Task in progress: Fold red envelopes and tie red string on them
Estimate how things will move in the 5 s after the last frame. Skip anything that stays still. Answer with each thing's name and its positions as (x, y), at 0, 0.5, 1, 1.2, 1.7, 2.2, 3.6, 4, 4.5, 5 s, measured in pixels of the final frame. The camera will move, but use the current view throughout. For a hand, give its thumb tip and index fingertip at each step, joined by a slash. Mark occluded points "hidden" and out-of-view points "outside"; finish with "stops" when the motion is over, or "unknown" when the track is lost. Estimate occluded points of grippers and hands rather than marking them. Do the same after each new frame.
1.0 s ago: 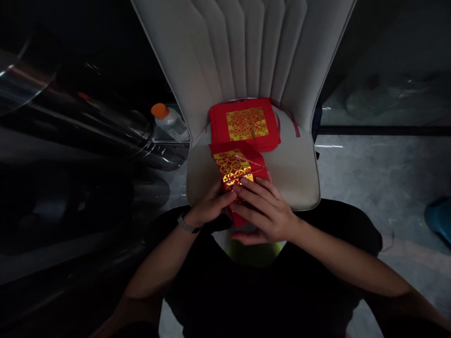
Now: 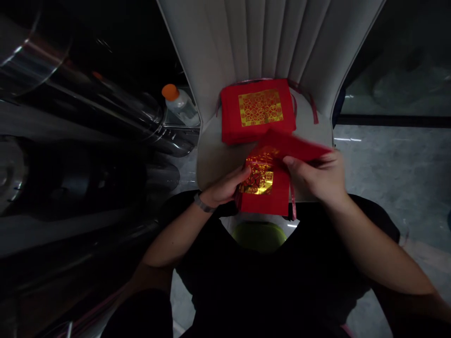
bundle of folded red and gold paper envelopes: (268, 174) (257, 177) (252, 171) (252, 170) (263, 191) (259, 183) (259, 177) (264, 180) (270, 186) (269, 185)
left hand: (252, 166)/(269, 165) (248, 158)/(266, 156) (249, 163)/(256, 156) (248, 158)/(256, 157) (267, 184)/(272, 176) (260, 172)/(264, 175) (253, 166)/(265, 160) (261, 177)/(269, 164) (262, 184)/(272, 173) (262, 187)/(270, 174)
right hand: (284, 162)/(284, 151) (265, 201)/(255, 183) (255, 195)/(240, 183) (252, 195)/(236, 184) (255, 175)/(255, 170) (262, 180)/(264, 165) (273, 196)/(261, 161) (274, 207)/(264, 175) (286, 218)/(271, 177) (283, 197)/(271, 170)

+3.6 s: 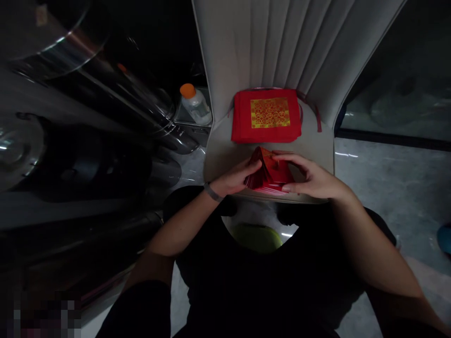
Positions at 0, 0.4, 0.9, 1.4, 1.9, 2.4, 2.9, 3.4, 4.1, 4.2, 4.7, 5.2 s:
bundle of folded red and gold paper envelopes: (268, 172) (272, 175) (277, 180) (276, 180) (275, 177) (273, 165) (270, 167) (264, 168) (267, 173) (267, 177) (261, 164) (262, 170)
left hand: (264, 161)/(273, 158) (270, 171)/(276, 161) (270, 178)/(279, 170) (270, 181)/(276, 172) (271, 187)/(280, 167) (270, 182)/(273, 155) (269, 181)/(273, 160) (268, 183)/(271, 170) (266, 187)/(272, 177) (268, 188)/(273, 174) (260, 154)/(261, 145) (261, 166)/(262, 158)
right hand: (280, 189)/(271, 158) (280, 200)/(273, 170) (291, 210)/(280, 171) (289, 191)/(280, 165) (276, 173)/(272, 169) (271, 174)/(269, 171) (268, 174)/(267, 171) (267, 177)/(263, 176) (270, 176)/(270, 177) (272, 171)/(274, 172) (266, 180)/(261, 155) (282, 174)/(276, 158)

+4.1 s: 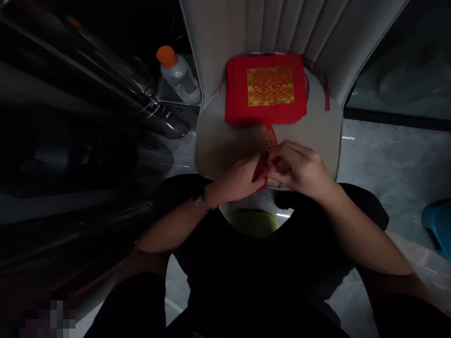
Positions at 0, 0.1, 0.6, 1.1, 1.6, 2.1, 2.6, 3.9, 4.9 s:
bundle of folded red and gold paper envelopes: (266, 161) (266, 165) (259, 151) (260, 157) (259, 161) (262, 151) (266, 160) (267, 165) (267, 165)
left hand: (264, 176)/(272, 164) (267, 177)/(273, 161) (258, 138)/(259, 127) (259, 153)/(260, 143) (260, 149)/(259, 146) (241, 164)/(250, 145) (247, 171)/(248, 168) (260, 180)/(255, 171) (254, 180)/(263, 170)
right hand: (270, 165)/(270, 166) (273, 159)/(275, 160) (265, 169)/(260, 140) (283, 161)/(278, 143) (261, 190)/(258, 149) (289, 159)/(277, 150) (282, 191)/(273, 186) (280, 189)/(269, 185) (279, 188)/(270, 185)

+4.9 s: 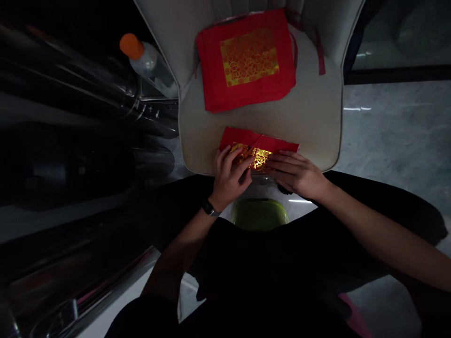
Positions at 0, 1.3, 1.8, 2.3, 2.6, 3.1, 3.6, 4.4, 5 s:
left hand: (246, 171)/(253, 158) (250, 170)/(247, 153) (253, 172)/(265, 162) (252, 173)/(264, 159) (250, 172)/(253, 152) (255, 165)/(249, 155) (249, 168)/(246, 154) (239, 160)/(230, 148) (243, 163)/(238, 150)
right hand: (273, 176)/(261, 174) (273, 178)/(264, 171) (289, 152)/(287, 144) (292, 151)/(288, 142) (292, 151)/(290, 143) (277, 125)/(277, 111) (271, 139)/(269, 119) (265, 149)/(261, 130) (266, 155)/(266, 143)

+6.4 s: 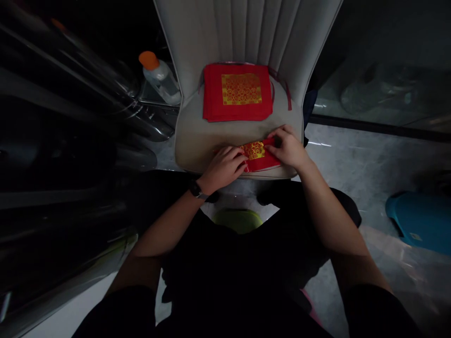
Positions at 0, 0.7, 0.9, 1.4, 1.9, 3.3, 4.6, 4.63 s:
bundle of folded red and gold paper envelopes: (252, 156) (250, 150) (251, 148) (249, 151) (243, 151) (243, 146) (248, 140) (248, 140)
left hand: (245, 165)/(250, 163) (241, 166)/(246, 147) (243, 164)/(245, 145) (239, 159)/(234, 152) (243, 166)/(244, 159) (226, 147)/(228, 154) (239, 149)/(240, 120) (238, 148)/(240, 121)
right hand: (268, 147)/(267, 140) (266, 143)/(268, 138) (266, 143)/(272, 127) (272, 142)/(280, 148) (252, 162)/(264, 157) (262, 142)/(267, 133) (268, 119)/(269, 126) (267, 119)/(269, 125)

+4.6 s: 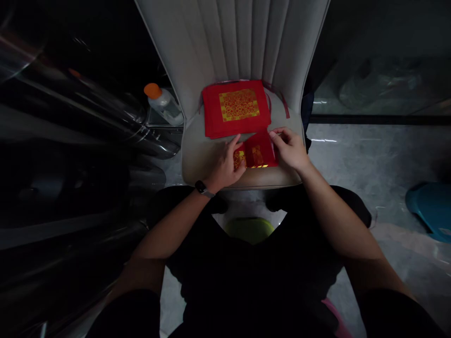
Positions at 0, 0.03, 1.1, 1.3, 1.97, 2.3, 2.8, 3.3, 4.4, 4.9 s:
bundle of folded red and gold paper envelopes: (251, 153) (251, 153) (241, 154) (243, 155) (254, 153) (255, 154) (255, 153) (256, 152) (253, 151) (251, 152)
left hand: (242, 162)/(240, 135) (242, 161)/(241, 136) (224, 153)/(214, 134) (240, 171)/(232, 134) (251, 161)/(255, 153) (250, 163)/(255, 148) (249, 161)/(258, 152) (252, 162)/(258, 149) (252, 163)/(252, 144) (252, 160)/(247, 136)
right hand: (267, 132)/(270, 136) (266, 132)/(269, 136) (243, 157)/(244, 146) (249, 142)/(252, 134) (266, 151)/(263, 145) (265, 159)/(257, 155) (265, 169)/(252, 162) (262, 175)/(254, 160) (256, 185)/(254, 161) (261, 163)/(261, 148)

